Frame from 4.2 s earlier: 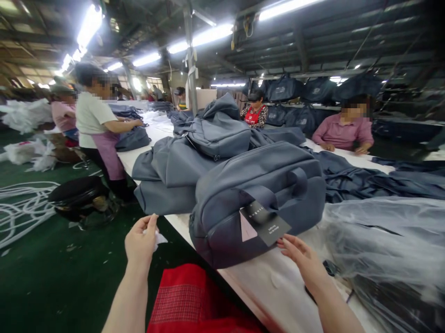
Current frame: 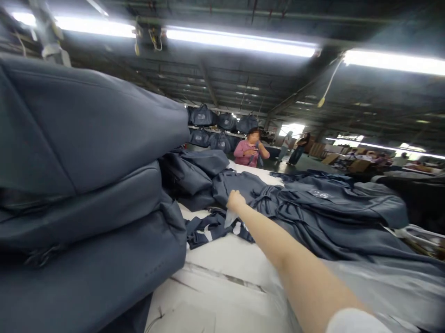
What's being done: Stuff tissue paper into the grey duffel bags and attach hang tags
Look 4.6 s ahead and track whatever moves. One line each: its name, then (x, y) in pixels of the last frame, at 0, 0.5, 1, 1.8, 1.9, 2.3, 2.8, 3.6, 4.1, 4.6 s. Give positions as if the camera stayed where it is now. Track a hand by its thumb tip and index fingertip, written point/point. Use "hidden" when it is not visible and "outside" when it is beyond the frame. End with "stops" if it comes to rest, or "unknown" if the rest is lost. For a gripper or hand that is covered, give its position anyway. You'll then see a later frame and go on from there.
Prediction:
grey duffel bag: (240, 188) (236, 179) hidden hidden hidden hidden hidden hidden hidden hidden
white tissue paper: (230, 216) (242, 199) (258, 242) hidden hidden hidden hidden hidden hidden hidden
right hand: (226, 200)/(231, 191) (244, 181)/(243, 184) unknown

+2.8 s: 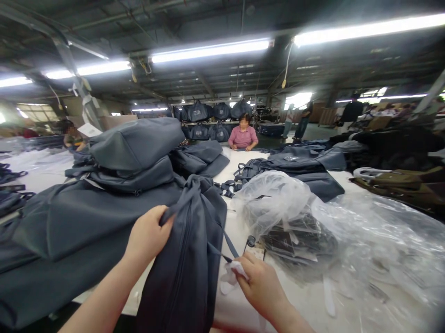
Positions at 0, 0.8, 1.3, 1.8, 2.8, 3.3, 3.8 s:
grey duffel bag: (186, 254) (205, 255) (207, 261) (195, 288) (194, 282) (208, 276) (196, 249)
white tissue paper: (233, 275) (254, 240) (259, 253) (236, 249) (202, 292) (195, 306) (183, 332)
left hand: (172, 211)/(169, 217) (233, 228)/(225, 216) (232, 232)/(235, 225) (216, 221)/(219, 220) (186, 215)/(191, 208) (214, 225)/(219, 217) (196, 297)/(200, 262)
right hand: (240, 273)/(234, 274) (247, 219)/(245, 209) (233, 213)/(233, 210) (224, 219)/(227, 220) (209, 272)/(207, 272) unknown

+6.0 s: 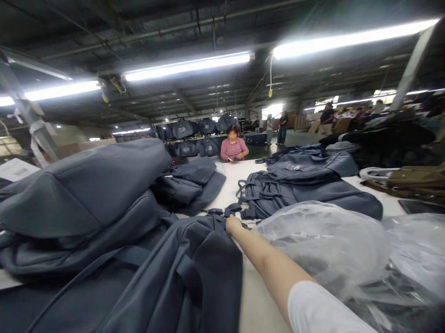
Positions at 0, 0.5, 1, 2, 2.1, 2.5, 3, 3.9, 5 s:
grey duffel bag: (184, 277) (184, 277) (184, 277) outside outside outside outside outside outside
folded grey shoulder strap: (233, 215) (229, 205) outside hidden hidden hidden hidden hidden hidden
right hand: (223, 225)/(225, 220) (228, 207)/(230, 208) outside unknown

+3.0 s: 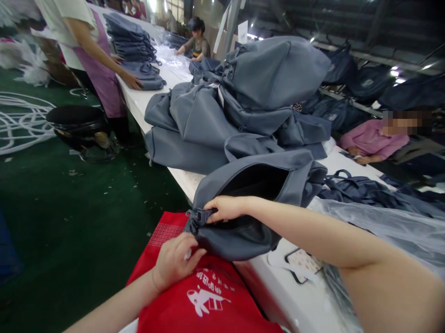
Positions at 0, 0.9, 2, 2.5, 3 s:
grey duffel bag: (252, 202) (252, 198) (256, 203) (248, 206) (238, 211)
white tissue paper: (188, 253) (183, 227) (186, 248) (176, 221) (209, 188)
folded grey shoulder strap: (200, 217) (206, 222) (196, 232) (210, 228) (233, 231)
left hand: (200, 246)/(197, 244) (196, 223)/(195, 226) (197, 237)/(195, 241) (198, 219)/(184, 203) (227, 181)/(219, 177)
right hand: (209, 224)/(206, 222) (211, 226)/(205, 220) (201, 232)/(202, 232) (216, 237)/(218, 222) (252, 243)/(258, 229)

